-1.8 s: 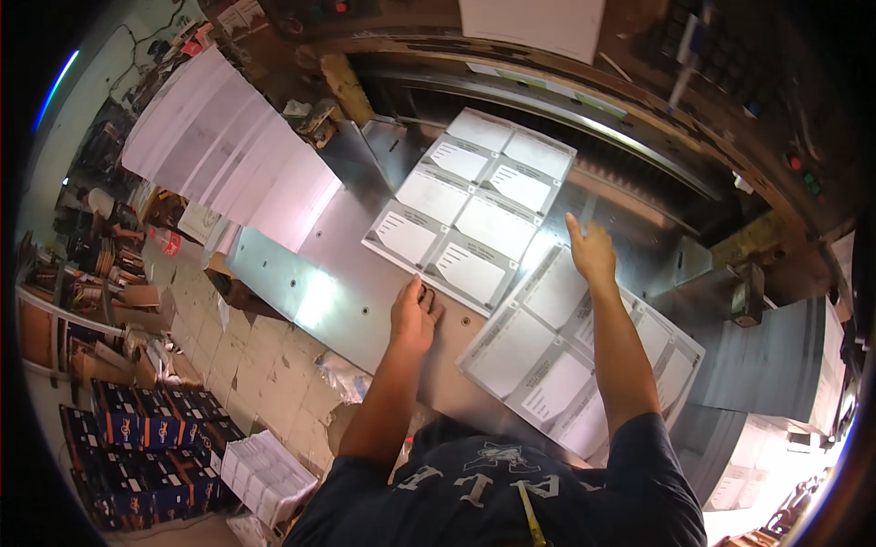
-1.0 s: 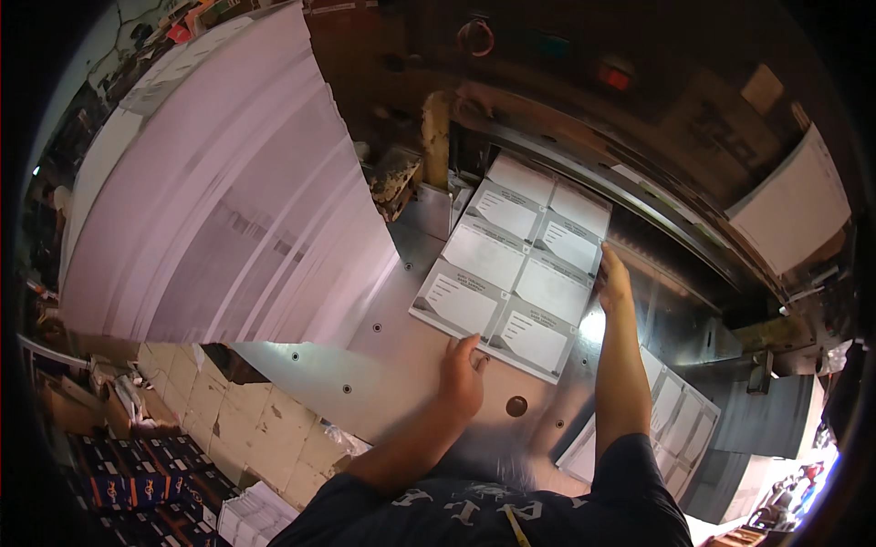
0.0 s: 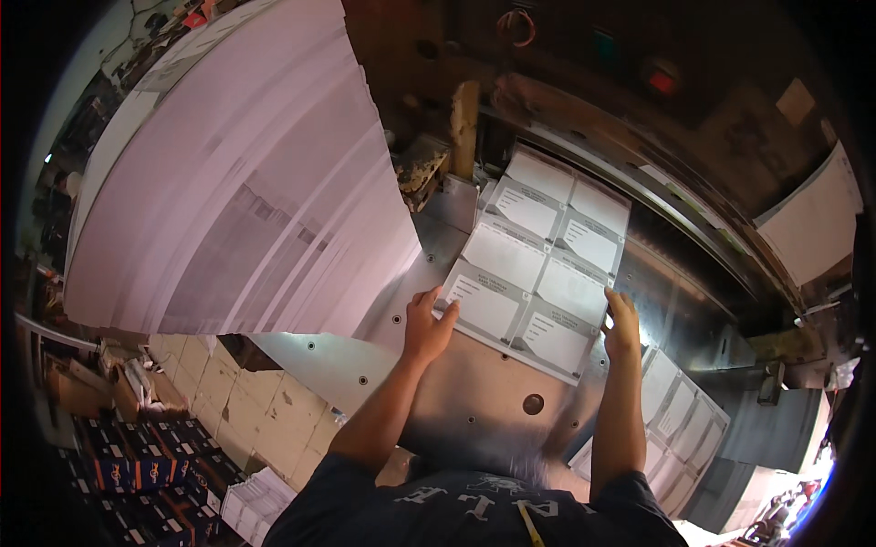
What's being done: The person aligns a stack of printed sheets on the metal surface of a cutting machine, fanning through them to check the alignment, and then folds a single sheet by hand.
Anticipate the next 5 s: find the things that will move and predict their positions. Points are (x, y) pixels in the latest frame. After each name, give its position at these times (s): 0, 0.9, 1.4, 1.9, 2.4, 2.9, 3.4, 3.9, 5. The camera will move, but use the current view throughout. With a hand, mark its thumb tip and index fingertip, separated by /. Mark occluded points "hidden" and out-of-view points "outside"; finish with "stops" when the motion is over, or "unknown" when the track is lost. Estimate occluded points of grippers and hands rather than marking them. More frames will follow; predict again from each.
stack of printed sheets: (662, 431) (662, 431) (654, 438) (679, 446) (679, 446) (673, 448) (670, 473) (675, 451) (737, 457)
left hand: (454, 302)/(438, 290) (481, 315)/(471, 304) (553, 421)/(541, 385) (562, 469)/(600, 420) (596, 415)/(578, 400) (607, 449)/(602, 441) (605, 375)/(614, 408) (653, 398)/(638, 390) (654, 427)/(661, 395)
right hand: (607, 290)/(617, 292) (565, 369)/(606, 335) (677, 462)/(702, 455) (656, 510)/(691, 484) (689, 492)/(684, 484) (649, 512)/(641, 494) (633, 505)/(636, 492) (669, 483)/(672, 472) (696, 514)/(703, 497)

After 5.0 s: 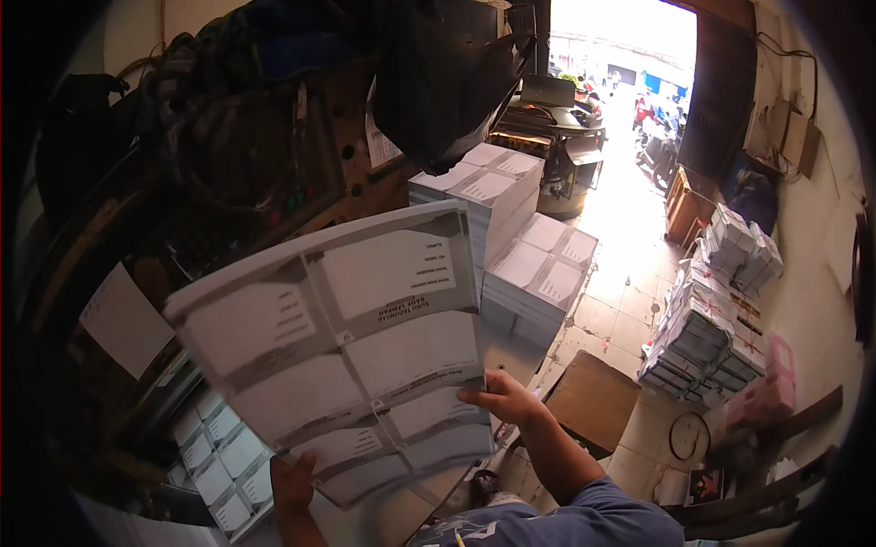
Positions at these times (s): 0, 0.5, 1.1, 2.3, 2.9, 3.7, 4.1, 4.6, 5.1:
stack of printed sheets: (359, 372) (363, 385) (364, 400) (360, 380) (347, 392) (336, 403) (338, 392) (343, 389) (433, 433)
left hand: (312, 454)/(299, 436) (319, 448)/(309, 433) (322, 464)/(303, 440) (323, 446)/(310, 434) (325, 460)/(304, 443) (323, 459)/(303, 445) (325, 456)/(302, 446) (309, 439)/(293, 428) (389, 418)/(382, 427)
right hand: (462, 398)/(447, 384) (450, 388)/(444, 365) (446, 399)/(440, 355) (430, 381)/(427, 351) (421, 390)/(415, 361) (417, 312)/(408, 256) (415, 346)/(417, 270) (423, 394)/(417, 363) (477, 443)/(476, 434)

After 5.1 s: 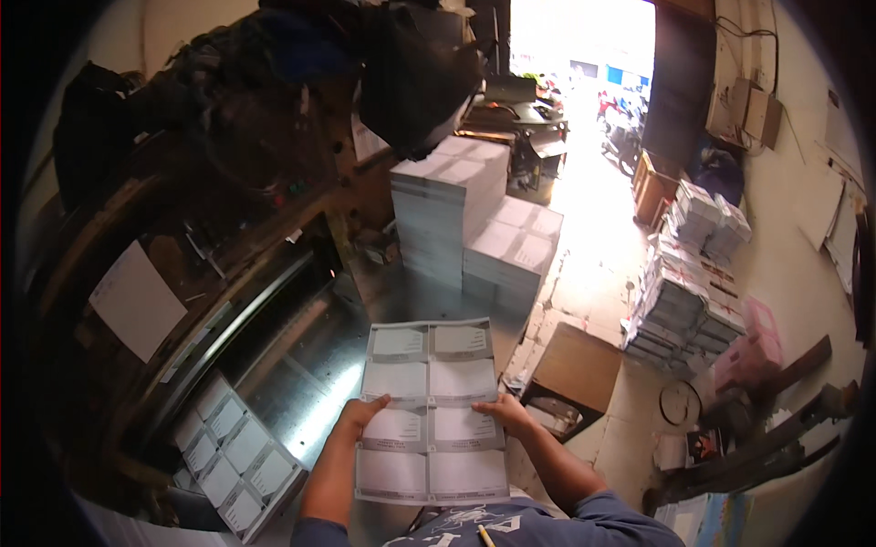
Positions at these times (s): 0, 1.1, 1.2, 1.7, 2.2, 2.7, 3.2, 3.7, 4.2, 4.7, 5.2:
stack of printed sheets: (430, 403) (435, 424) (428, 421) (402, 416) (399, 423) (403, 427) (425, 416) (411, 424) (412, 451) (404, 461) (274, 467)
left hand: (387, 394)/(381, 405) (426, 509)/(424, 500) (414, 502)/(410, 494) (386, 496)/(381, 489) (389, 504)/(383, 499) (383, 510)/(381, 505) (354, 459)/(344, 457) (496, 504)/(495, 487) (464, 516)/(455, 511) (436, 541)/(424, 534) (304, 542)/(294, 536)
right hand: (473, 407)/(471, 400) (474, 432)/(472, 425) (467, 429)/(466, 425) (396, 496)/(385, 478) (400, 407)/(385, 372) (427, 350)/(437, 344) (505, 367)/(489, 360) (489, 443)/(491, 427) (512, 476)/(492, 481) (438, 410)/(422, 407) (299, 413)/(288, 406)

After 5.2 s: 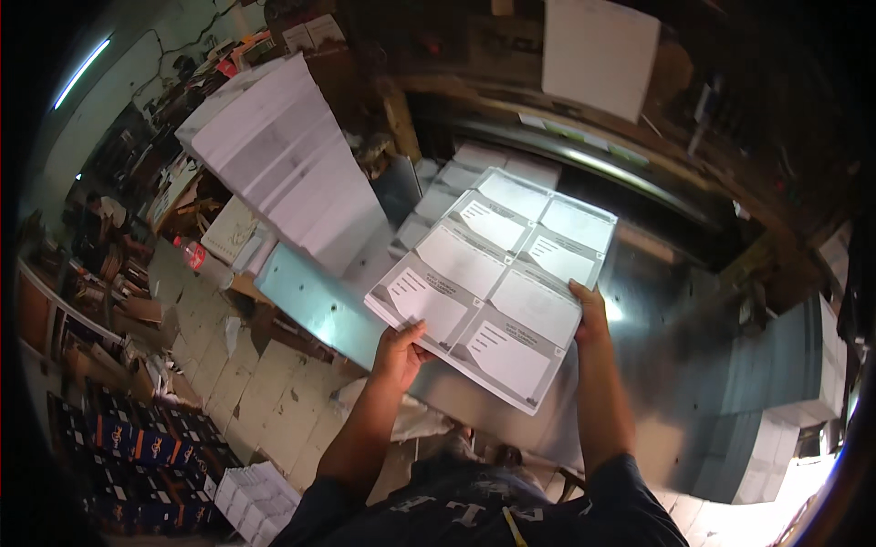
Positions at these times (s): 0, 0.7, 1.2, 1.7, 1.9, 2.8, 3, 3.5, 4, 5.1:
stack of printed sheets: (502, 273) (489, 232) (500, 234) (467, 219) (476, 224) (484, 220) (478, 221) (482, 220) stops
left hand: (423, 326)/(425, 311) (415, 248)/(422, 255) (443, 259)/(413, 266) (417, 265)/(404, 266) (416, 259)/(403, 259) (437, 253)/(412, 263) (434, 252)/(407, 263) (411, 249)/(387, 262) (398, 261)/(369, 262) (365, 260)/(356, 252)
right hand: (572, 285)/(572, 268) (542, 184)/(551, 200) (569, 174)/(566, 187) (543, 276)/(552, 262) (505, 314)/(530, 288) (505, 307)/(536, 267) (502, 309)/(536, 267) (514, 321)/(543, 283) (733, 468)/(747, 466) (747, 464)/(750, 466)

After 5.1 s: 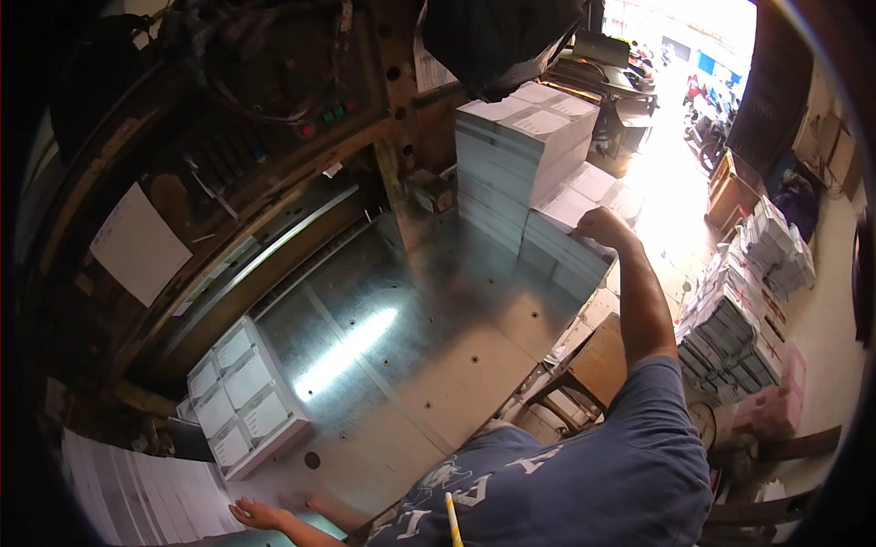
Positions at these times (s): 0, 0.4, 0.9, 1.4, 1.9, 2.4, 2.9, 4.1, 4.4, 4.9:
single printed sheet: (595, 200) (582, 202) (586, 207) (654, 166) (456, 296) (368, 416) (375, 389) (356, 398) (355, 399) (362, 390)
left hand: (236, 503)/(229, 505) (239, 504)/(229, 502) (361, 438)/(360, 432) (333, 445)/(331, 438) (377, 405)/(395, 398) (371, 434)/(369, 425) (384, 428)/(357, 413) (373, 422)/(354, 400) stops
right hand: (575, 235)/(581, 230) (576, 237)/(576, 236) (582, 238)/(583, 234) (654, 196)/(654, 189) (512, 337)/(503, 337) (429, 393)/(426, 381) (435, 366)/(434, 349) (373, 402)/(357, 373) (374, 402)/(356, 374) (392, 328)/(390, 324)

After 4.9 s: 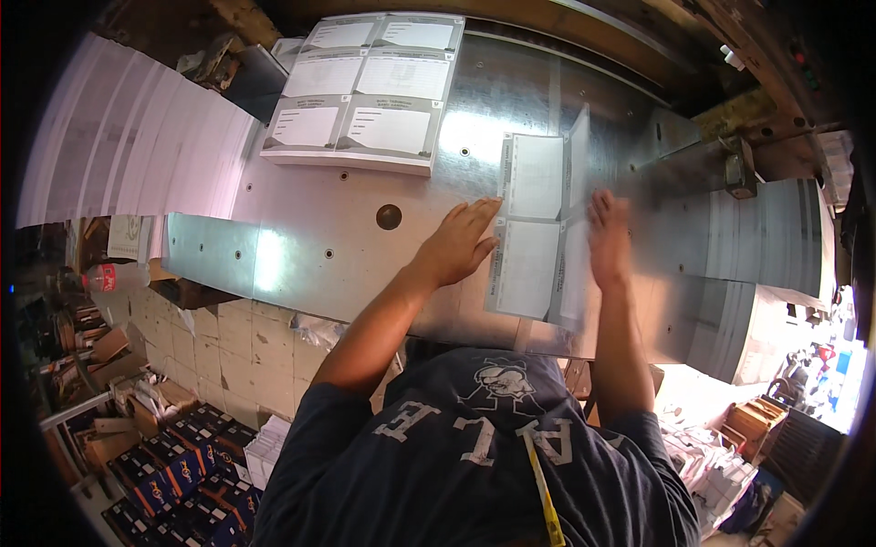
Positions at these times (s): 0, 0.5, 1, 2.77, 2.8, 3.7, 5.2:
single printed sheet: (545, 226) (550, 223) (610, 134) (513, 233) (513, 232) (506, 230) (571, 145)
left hand: (496, 239)/(499, 205) (497, 214)/(475, 182) (548, 226)/(556, 200) (504, 246)/(512, 218) (504, 246)/(512, 217) (474, 235)/(479, 211) (493, 268)/(478, 183)
right hand: (615, 206)/(600, 190) (602, 239)/(596, 222) (642, 263)/(641, 215) (535, 249)/(546, 206) (534, 250)/(544, 207) (500, 245)/(521, 200) (547, 215)/(570, 184)

